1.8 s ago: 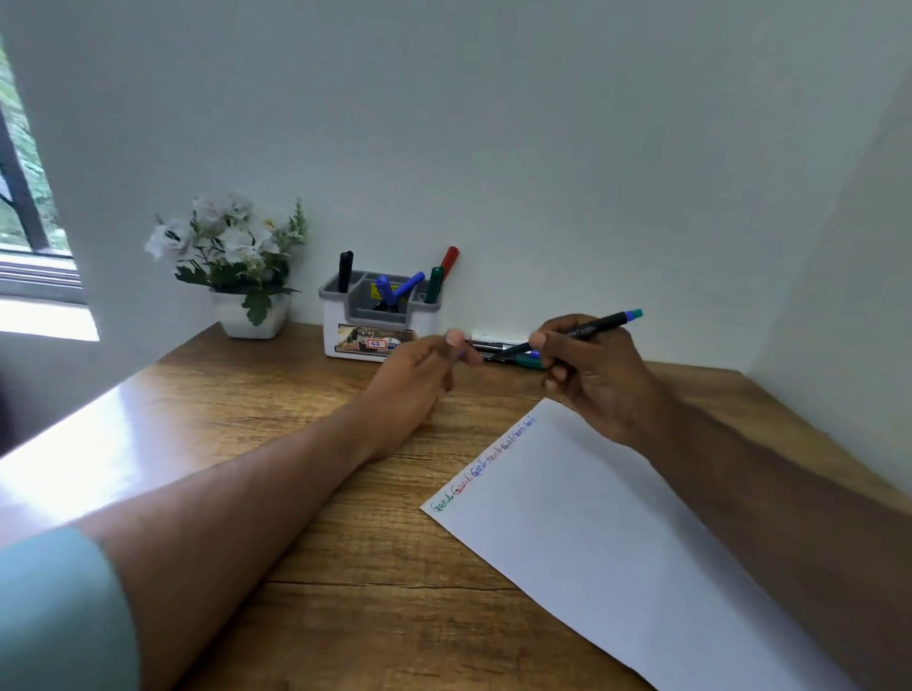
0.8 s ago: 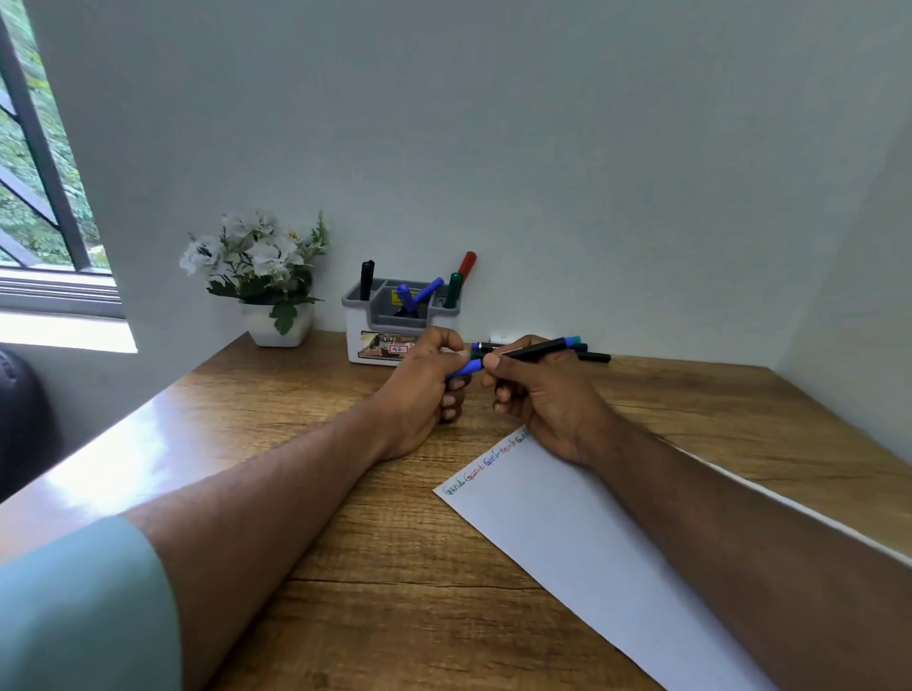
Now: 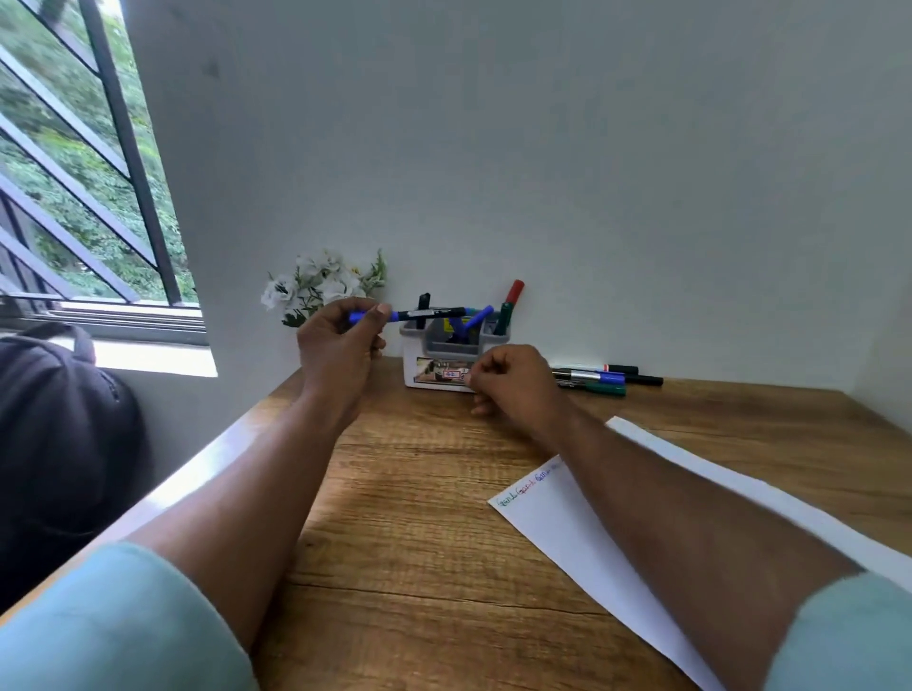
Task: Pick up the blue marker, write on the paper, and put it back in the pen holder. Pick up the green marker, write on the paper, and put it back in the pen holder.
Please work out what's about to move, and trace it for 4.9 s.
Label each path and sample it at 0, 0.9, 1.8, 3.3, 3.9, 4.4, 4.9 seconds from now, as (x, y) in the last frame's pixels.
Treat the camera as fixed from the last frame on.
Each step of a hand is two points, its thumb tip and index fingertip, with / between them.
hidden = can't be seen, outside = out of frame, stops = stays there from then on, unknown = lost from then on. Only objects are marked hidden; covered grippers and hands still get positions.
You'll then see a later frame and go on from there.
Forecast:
thin blue marker: (416, 313) (435, 338) stops
thin green marker: (587, 386) (587, 386) (561, 382) (684, 383) (675, 386) stops
slim blue marker cap: (366, 316) (431, 332) stops
green marker cap: (606, 389) (606, 389) hidden (593, 417) stops
left hand: (387, 306)/(382, 308) (431, 308)/(418, 287) (542, 400)/(551, 396) (594, 414)/(589, 432) stops
right hand: (468, 379)/(467, 380) (462, 386)/(457, 383) (595, 385)/(581, 384) (629, 409)/(627, 405) (628, 412)/(628, 419) stops

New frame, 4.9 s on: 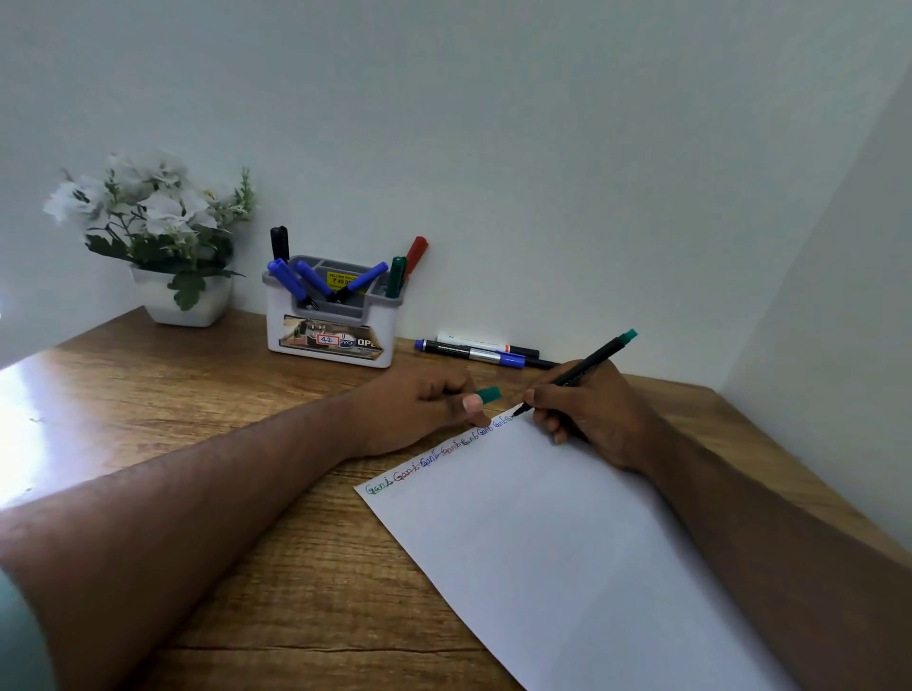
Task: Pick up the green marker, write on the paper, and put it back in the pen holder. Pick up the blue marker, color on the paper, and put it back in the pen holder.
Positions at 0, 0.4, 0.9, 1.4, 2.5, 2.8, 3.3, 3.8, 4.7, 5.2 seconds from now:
thin green marker: (577, 372) (577, 370) (580, 366) (582, 366) (573, 355) (555, 366) (517, 357) (310, 210) (320, 282) (313, 284)
green marker cap: (486, 395) (486, 395) (486, 395) (486, 396) (481, 387) (481, 395) (457, 383) (248, 243) hidden hidden
left hand: (486, 395)/(475, 420) (487, 395)/(476, 421) (486, 395)/(478, 421) (486, 397)/(474, 422) (480, 395)/(474, 411) (481, 402)/(474, 411) (463, 391)/(470, 386) (274, 242)/(269, 234) (328, 260)/(316, 242) (360, 275)/(341, 241)
right hand: (527, 397)/(528, 402) (529, 396)/(531, 402) (535, 392)/(534, 400) (537, 387)/(534, 396) (532, 350)/(525, 367) (500, 370)/(501, 384) (463, 364)/(475, 377) (395, 344)/(400, 352) (389, 364)/(390, 366) (403, 355)/(400, 359)

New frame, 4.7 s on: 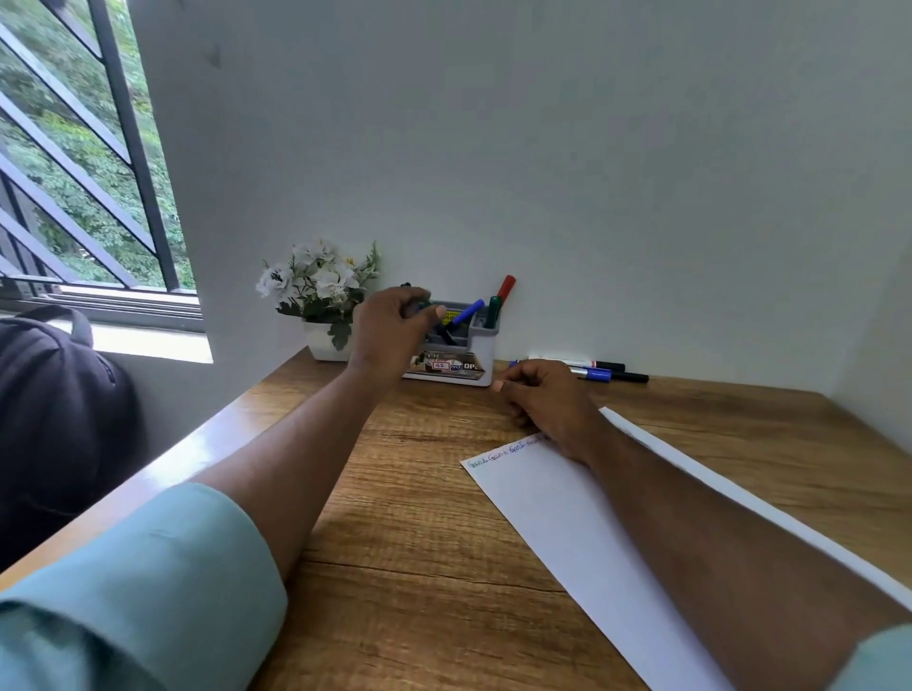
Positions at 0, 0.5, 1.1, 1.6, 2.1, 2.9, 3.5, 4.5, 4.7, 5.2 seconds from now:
thick blue marker: (573, 370) (573, 370) (555, 367) (586, 348) (651, 335) (567, 441) (561, 461) (548, 469) stops
white sheet of paper: (613, 549) (613, 549) (613, 549) (613, 549) (613, 549) (690, 578) (699, 586) stops
wide blue marker cap: (598, 375) (598, 375) (565, 376) (538, 378) (514, 380) (481, 446) (480, 436) stops
left hand: (443, 306)/(432, 292) (469, 315)/(453, 291) (526, 393)/(531, 389) (576, 371)/(560, 363) (521, 345)/(536, 364) (528, 484)/(541, 451) (522, 482)/(532, 454) stops
right hand: (493, 383)/(494, 384) (503, 375)/(501, 378) (579, 375)/(562, 366) (552, 356)/(565, 367) (620, 316)/(611, 330) (549, 442)/(554, 441) (536, 453)/(539, 464) stops

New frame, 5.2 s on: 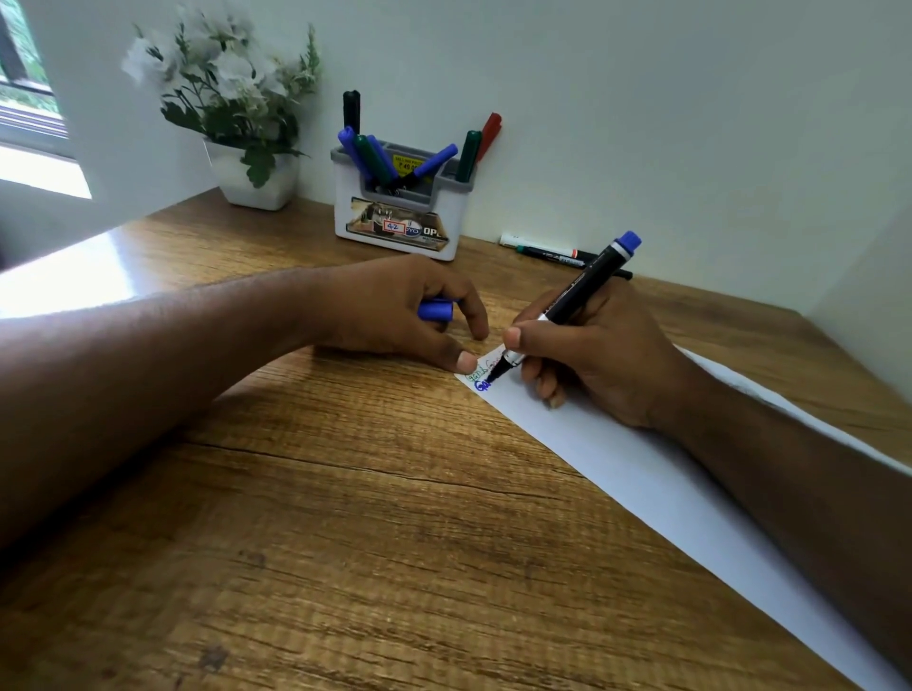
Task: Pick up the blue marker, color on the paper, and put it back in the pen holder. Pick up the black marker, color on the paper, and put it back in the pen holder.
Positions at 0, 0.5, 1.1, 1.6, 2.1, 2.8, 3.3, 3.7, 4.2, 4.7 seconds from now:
thick blue marker: (566, 306) (566, 301) (574, 299) (599, 272) (565, 284) (419, 152) outside (357, 92) (361, 141) (361, 141)
wide blue marker cap: (435, 311) (435, 310) (436, 311) (460, 300) (485, 288) (340, 154) outside (355, 52) (356, 132) (356, 132)
left hand: (477, 363)/(492, 334) (479, 363)/(492, 335) (479, 365)/(494, 337) (485, 289)/(475, 320) (499, 303)/(509, 277) (385, 166)/(369, 151) outside (381, 60)/(352, 85) (534, 159)/(536, 172) (527, 240)/(527, 244)
right hand: (499, 335)/(513, 345) (501, 327)/(516, 341) (511, 319)/(517, 338) (558, 271)/(540, 281) (526, 302)/(531, 281) (469, 303)/(476, 288) (389, 288)/(392, 282) (394, 278)/(397, 279) (499, 209)/(489, 209) (594, 269)/(584, 260)

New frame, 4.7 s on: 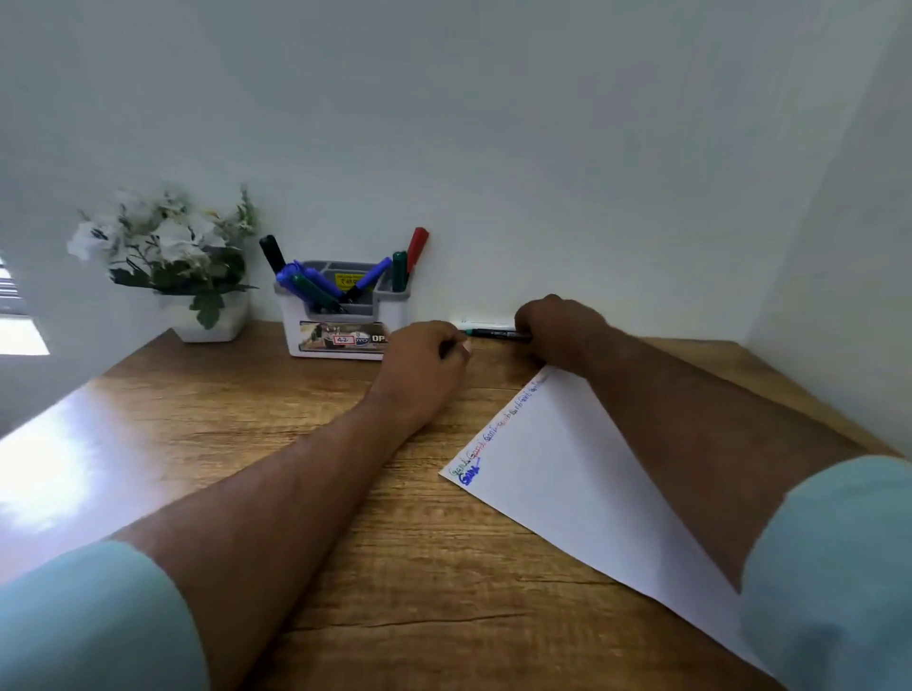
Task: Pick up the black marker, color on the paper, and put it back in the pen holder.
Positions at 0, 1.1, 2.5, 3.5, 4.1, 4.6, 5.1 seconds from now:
thin black marker: (506, 333) (565, 342) (559, 383) (563, 378) (563, 376) (567, 372) (574, 365)
left hand: (466, 336)/(469, 336) (503, 351)/(495, 361) (478, 432)/(434, 418) (480, 435)/(433, 419) (481, 435)/(435, 419) (478, 434)/(439, 421) (483, 433)/(446, 422)
right hand: (539, 341)/(529, 334) (522, 328)/(500, 347) (508, 418)/(505, 426) (511, 414)/(509, 420) (513, 409)/(513, 417) (515, 401)/(516, 408) (518, 387)/(518, 392)

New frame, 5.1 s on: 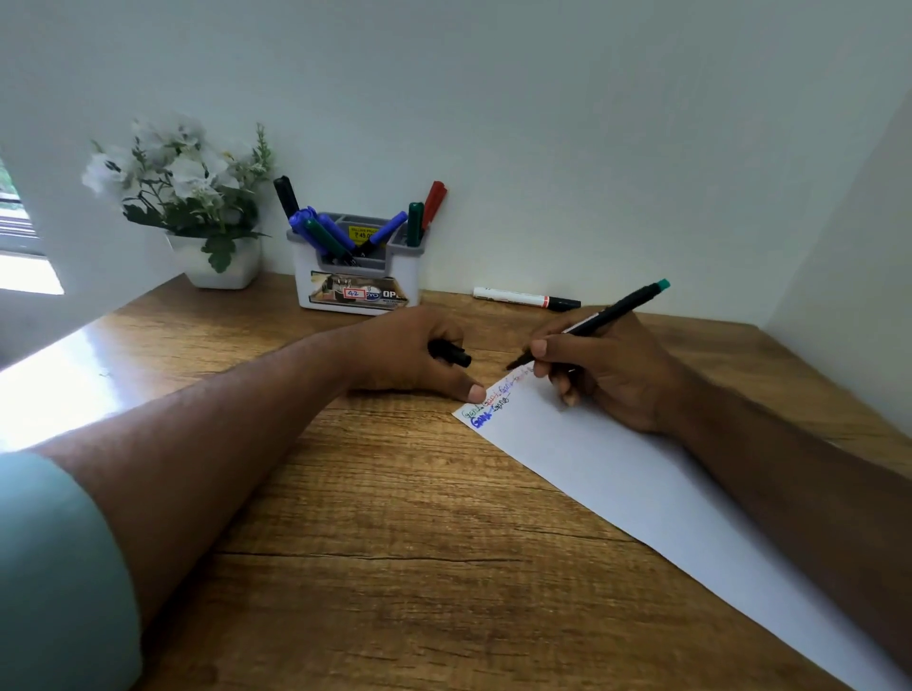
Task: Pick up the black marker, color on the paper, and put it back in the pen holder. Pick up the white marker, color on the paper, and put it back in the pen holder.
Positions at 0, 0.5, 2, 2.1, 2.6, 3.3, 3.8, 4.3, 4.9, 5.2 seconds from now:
thin black marker: (590, 323) (575, 306) (162, 90) (203, 113) (271, 129) (295, 174) (292, 198) stops
white marker with black cap: (527, 299) (527, 299) (527, 299) (527, 299) (527, 299) (527, 299) (527, 299) (526, 300) (493, 268) (498, 272)
black marker cap: (449, 352) (462, 311) (60, 67) (129, 84) (237, 62) (268, 142) (286, 187) stops
left hand: (490, 388)/(453, 376) (490, 311)/(506, 310) (96, 16)/(119, 46) (164, 43)/(174, 63) (260, 46)/(252, 62) (307, 149)/(308, 180) (482, 251)/(489, 241) (500, 301)/(491, 288) (424, 286)/(433, 242) (440, 311)/(456, 255)
right hand: (529, 346)/(529, 350) (536, 311)/(541, 302) (381, 284)/(394, 317) (383, 287)/(392, 316) (381, 301)/(390, 314) (386, 307)/(392, 316) (548, 254)/(549, 259) (544, 300)/(547, 282) (458, 264)/(462, 295) (460, 271)/(453, 289)

